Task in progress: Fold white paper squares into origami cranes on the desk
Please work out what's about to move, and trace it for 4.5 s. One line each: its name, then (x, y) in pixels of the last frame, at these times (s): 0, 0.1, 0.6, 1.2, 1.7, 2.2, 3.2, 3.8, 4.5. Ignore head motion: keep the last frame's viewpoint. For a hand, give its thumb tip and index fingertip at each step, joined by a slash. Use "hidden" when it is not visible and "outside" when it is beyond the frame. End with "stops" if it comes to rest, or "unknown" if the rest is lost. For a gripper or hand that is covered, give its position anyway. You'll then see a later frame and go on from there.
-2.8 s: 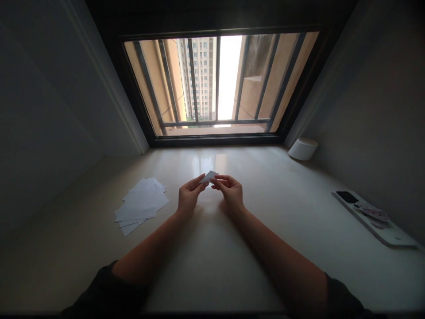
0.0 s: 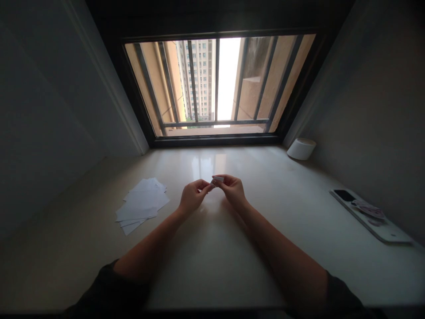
folded white origami paper: (216, 181) (217, 182) (215, 184) (205, 180) stops
left hand: (214, 187)/(212, 190) (214, 187)/(213, 190) (215, 191)/(212, 194) (207, 183)/(210, 187) (205, 181)/(208, 195) (202, 179)/(208, 183) (203, 178)/(209, 179) stops
right hand: (215, 181)/(213, 177) (215, 180)/(215, 175) (216, 182)/(217, 175) (210, 188)/(209, 187) (209, 188)/(210, 192) (212, 183)/(211, 179) (213, 183)/(210, 180) (217, 178)/(215, 177) (213, 182)/(212, 176)

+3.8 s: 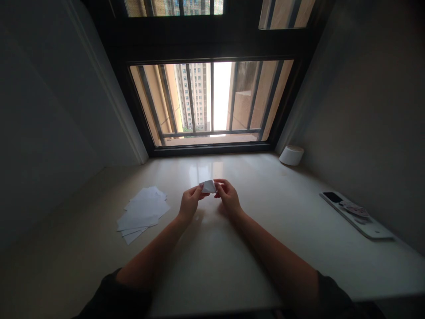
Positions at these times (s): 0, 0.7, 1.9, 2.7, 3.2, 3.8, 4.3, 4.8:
folded white origami paper: (209, 187) (206, 186) (203, 185) (205, 190) (211, 194) (212, 196) (211, 194) (207, 189)
left hand: (203, 184)/(208, 187) (201, 183)/(206, 185) (209, 188)/(203, 177) (208, 190)/(209, 183) (213, 196)/(216, 189) (215, 200)/(217, 195) (214, 200)/(214, 195) unknown
right hand: (216, 184)/(214, 184) (212, 188)/(211, 183) (208, 191)/(209, 191) (212, 190)/(213, 192) (213, 194)/(211, 185) (216, 196)/(209, 190) (217, 193)/(208, 187) (216, 190)/(211, 184)

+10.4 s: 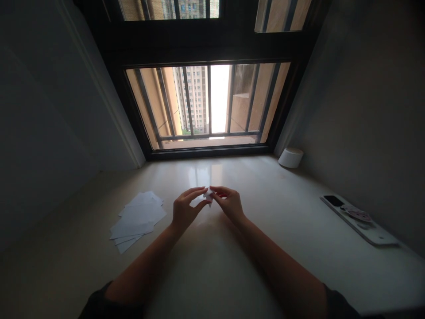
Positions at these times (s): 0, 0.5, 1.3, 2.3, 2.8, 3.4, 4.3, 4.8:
left hand: (209, 201)/(208, 190) (206, 201)/(208, 195) (208, 196)/(211, 195) (206, 196)/(208, 193) (204, 195)/(204, 192) (206, 196)/(207, 198) stops

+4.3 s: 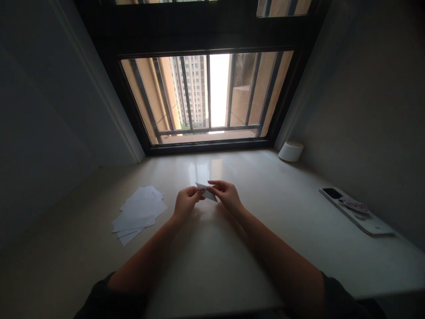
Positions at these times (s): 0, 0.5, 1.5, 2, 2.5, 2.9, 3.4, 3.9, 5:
folded white origami paper: (207, 191) (206, 191) (202, 190) (201, 190) (199, 190) (204, 187) (198, 189) stops
left hand: (205, 190)/(206, 193) (204, 189)/(204, 191) (200, 185)/(204, 185) (198, 183)/(201, 184) (190, 180)/(197, 182) (198, 183)/(202, 183) (193, 181)/(197, 184) (192, 181)/(195, 182) (188, 178)/(189, 178)
right hand: (209, 188)/(208, 185) (209, 187)/(207, 189) (206, 191)/(204, 194) (205, 192)/(203, 194) (204, 193)/(202, 195) (208, 189)/(205, 192) (204, 196)/(199, 190) stops

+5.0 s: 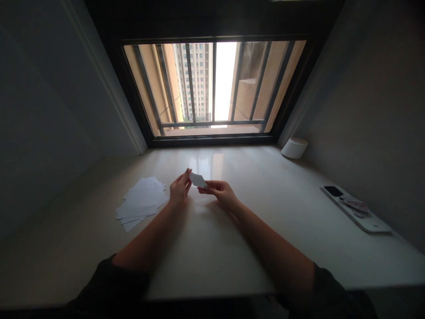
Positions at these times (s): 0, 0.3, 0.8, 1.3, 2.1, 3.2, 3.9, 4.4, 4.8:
folded white origami paper: (198, 181) (209, 169) (201, 179) (202, 179) (203, 178) (202, 175) (204, 179) (209, 183) (208, 183)
left hand: (189, 170)/(190, 170) (202, 175)/(204, 175) (203, 176)/(207, 181) (201, 177)/(206, 181) (202, 176)/(207, 183) (202, 177)/(203, 168) (205, 178)/(207, 174) (212, 187)/(214, 182) (212, 187)/(212, 178)
right hand: (205, 187)/(201, 181) (215, 181)/(213, 170) (206, 186)/(206, 178) (209, 183)/(208, 175) (208, 183)/(208, 176) (208, 184)/(207, 183) (213, 184)/(212, 182) (214, 185)/(207, 177) (214, 183)/(212, 182)

